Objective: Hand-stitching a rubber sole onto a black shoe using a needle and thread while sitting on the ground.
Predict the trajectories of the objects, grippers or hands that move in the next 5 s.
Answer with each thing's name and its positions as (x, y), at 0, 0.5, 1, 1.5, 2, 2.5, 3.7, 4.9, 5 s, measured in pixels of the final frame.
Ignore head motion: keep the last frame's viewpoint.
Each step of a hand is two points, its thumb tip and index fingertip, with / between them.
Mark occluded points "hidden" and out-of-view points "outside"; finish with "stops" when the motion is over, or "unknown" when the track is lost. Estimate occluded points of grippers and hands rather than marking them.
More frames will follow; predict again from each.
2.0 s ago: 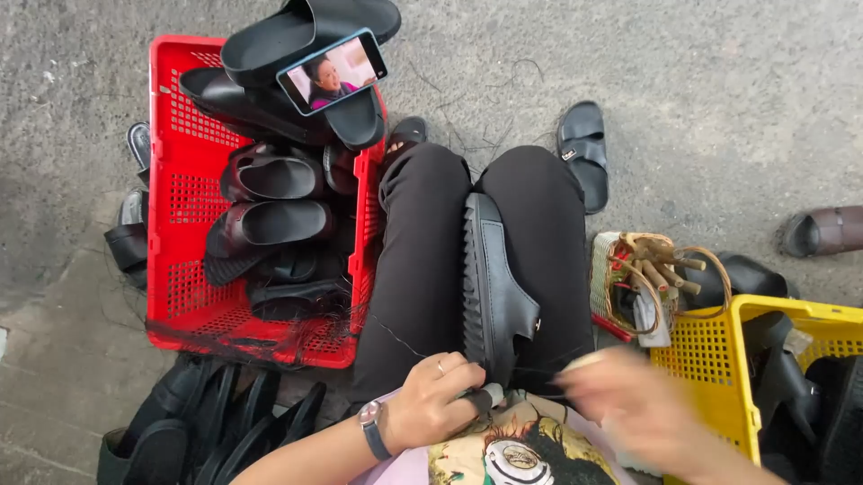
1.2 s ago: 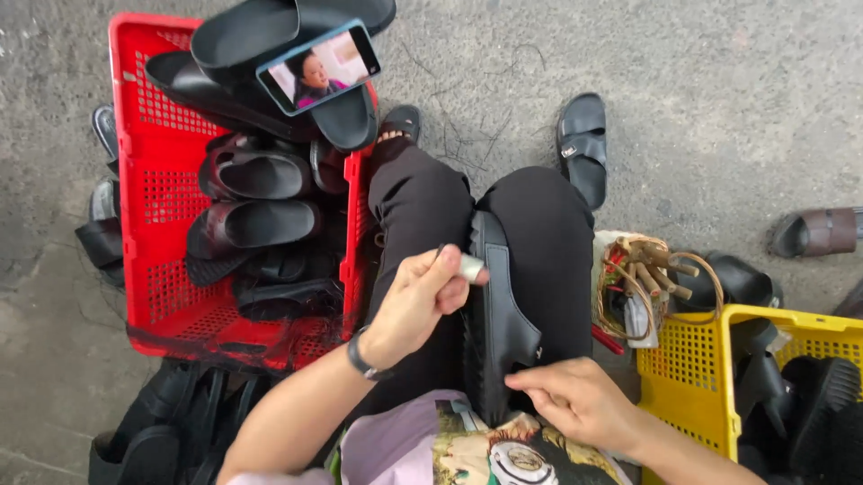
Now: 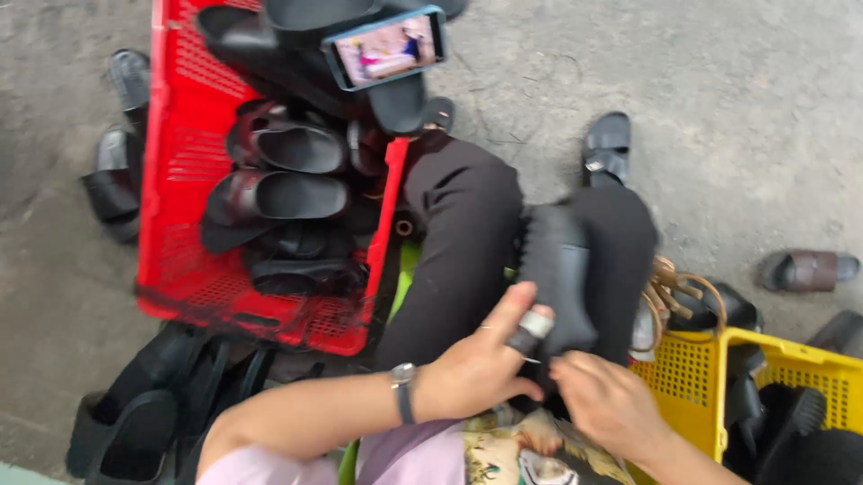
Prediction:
black sandal with ridged rubber sole: (557, 290) (604, 293) (538, 301) (542, 290) (536, 285) (541, 289) (542, 296) (545, 301) (541, 304)
wooden-handled stitching awl: (560, 366) (591, 378) (543, 351) (557, 351) (593, 371) (586, 384) (586, 358) (558, 360) (556, 359)
black sewing thread: (445, 280) (445, 280) (436, 303) (425, 327) (439, 334) (453, 342) (509, 311) (516, 358) (512, 354)
left hand: (530, 397)/(543, 313) (544, 387)/(586, 327) (519, 377)/(519, 300) (515, 384)/(495, 375) (531, 359)/(494, 364) (533, 389)/(531, 385) (481, 263)/(486, 239) (510, 365)/(515, 351) (512, 378)/(510, 344)
right hand: (567, 386)/(557, 366) (588, 390)/(588, 371) (544, 365)/(547, 356) (556, 376)/(558, 366) (610, 386)/(617, 399) (596, 401)/(579, 383) (587, 376)/(559, 342) (552, 378)/(554, 354) (551, 384)/(547, 355)

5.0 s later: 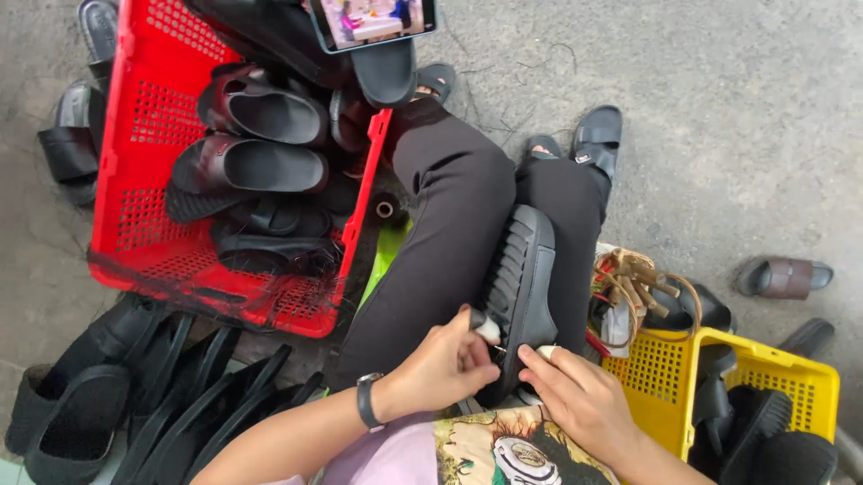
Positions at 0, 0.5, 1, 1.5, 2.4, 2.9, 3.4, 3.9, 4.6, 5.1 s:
wooden-handled stitching awl: (534, 356) (551, 359) (558, 366) (681, 324) (569, 350) (538, 353) (531, 353) (563, 365) (566, 352) (569, 352)
black sewing thread: (491, 350) (412, 319) (415, 321) (560, 323) (486, 324) (484, 336) (482, 346) (415, 324) (482, 354) (486, 302)
left hand: (490, 374)/(488, 339) (513, 376)/(512, 375) (511, 382)/(498, 382) (496, 364)/(474, 346) (489, 308)/(507, 251) (502, 371)/(510, 281) (486, 352)/(489, 337) (522, 374)/(528, 369) (504, 355)/(501, 363) (461, 216)/(454, 209)
right hand: (527, 380)/(525, 352) (560, 382)/(550, 349) (558, 379)/(556, 359) (686, 352)/(678, 311) (566, 367)/(539, 332) (539, 376)/(520, 335) (527, 376)/(528, 347) (573, 382)/(562, 362) (556, 380)/(562, 316) (565, 372)/(542, 336)

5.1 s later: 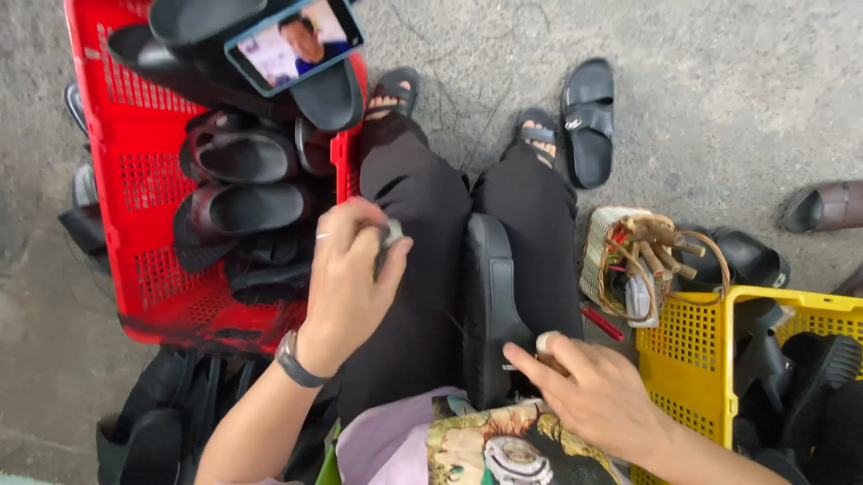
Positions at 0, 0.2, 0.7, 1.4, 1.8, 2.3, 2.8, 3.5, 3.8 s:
wooden-handled stitching awl: (545, 361) (547, 353) (539, 359) (541, 359) (524, 361) (520, 357) (546, 374) (540, 355) (791, 285)
black sewing thread: (452, 321) (436, 314) (395, 297) hidden hidden (463, 361) (388, 339) (392, 336) (548, 344)
left hand: (402, 244)/(391, 240) (476, 365)/(479, 293) (484, 382)/(477, 294) (465, 377)/(443, 330) (469, 378)/(463, 324) (455, 372)/(462, 366) (483, 385)/(492, 378) (491, 381)/(471, 384) (482, 388)/(469, 352)
right hand: (544, 381)/(514, 349) (547, 364)/(512, 338) (546, 375)/(507, 339) (535, 376)/(508, 348) (528, 381)/(497, 355) (510, 376)/(505, 349) (564, 392)/(544, 372) (546, 368)/(540, 351) (771, 282)/(761, 271)

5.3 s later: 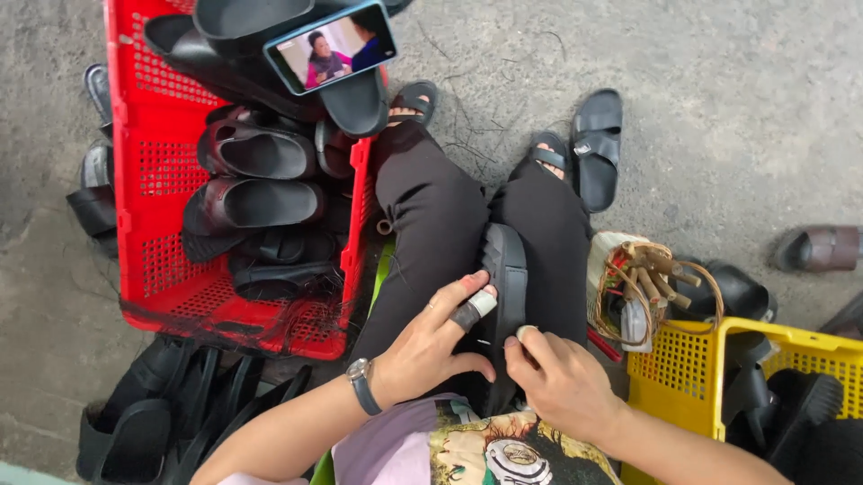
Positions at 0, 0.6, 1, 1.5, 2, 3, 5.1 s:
black sandal with ridged rubber sole: (503, 317) (504, 313) (504, 308) (496, 300) (503, 306) (507, 303) hidden
wooden-handled stitching awl: (526, 352) (550, 358) (554, 366) (542, 361) (559, 345) (569, 334) hidden
black sewing thread: hidden (386, 330) (406, 328) hidden hidden hidden hidden
left hand: (493, 372)/(491, 293) (482, 372)/(471, 346) (506, 378)/(510, 372) (498, 384)/(495, 382) (481, 368)/(466, 359) (500, 353)/(500, 273) unknown
right hand: (525, 365)/(511, 337) (540, 373)/(522, 343) (567, 385)/(552, 364) (553, 374)/(548, 366) (557, 360)/(555, 312) (560, 344)/(526, 318) unknown

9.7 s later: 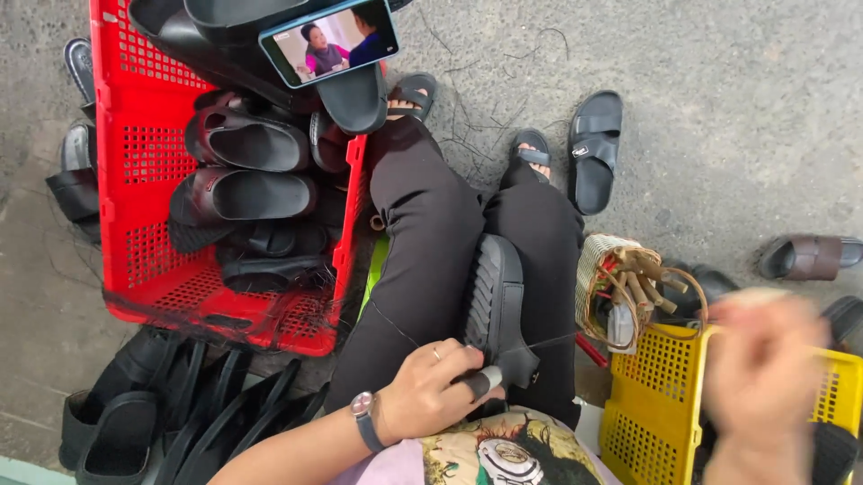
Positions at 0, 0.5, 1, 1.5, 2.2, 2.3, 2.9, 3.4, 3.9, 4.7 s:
wooden-handled stitching awl: (735, 323) (572, 393) (555, 349) (514, 338) (602, 339) (579, 354) (596, 335) (562, 358) (560, 332) (521, 328)
black sewing thread: (546, 342) (537, 352) (463, 315) (434, 317) (397, 320) (400, 311) (539, 319) hidden hidden (471, 333)
left hand: (498, 387)/(477, 382) (493, 333)/(514, 338) (438, 286)/(439, 268) (481, 359)/(492, 289) (505, 365)/(501, 336) (502, 355)/(505, 349) (494, 364)/(462, 340) (494, 264)/(485, 281) (482, 325)/(492, 259) (490, 380)/(460, 368)
right hand: (744, 319)/(733, 319) (553, 392)/(537, 376) (551, 363)/(519, 330) (512, 349)/(508, 328) (599, 356)/(564, 313) (590, 372)/(552, 352) (592, 364)/(566, 301) (542, 361)/(530, 343) (552, 344)/(522, 313) (516, 342)/(522, 316)

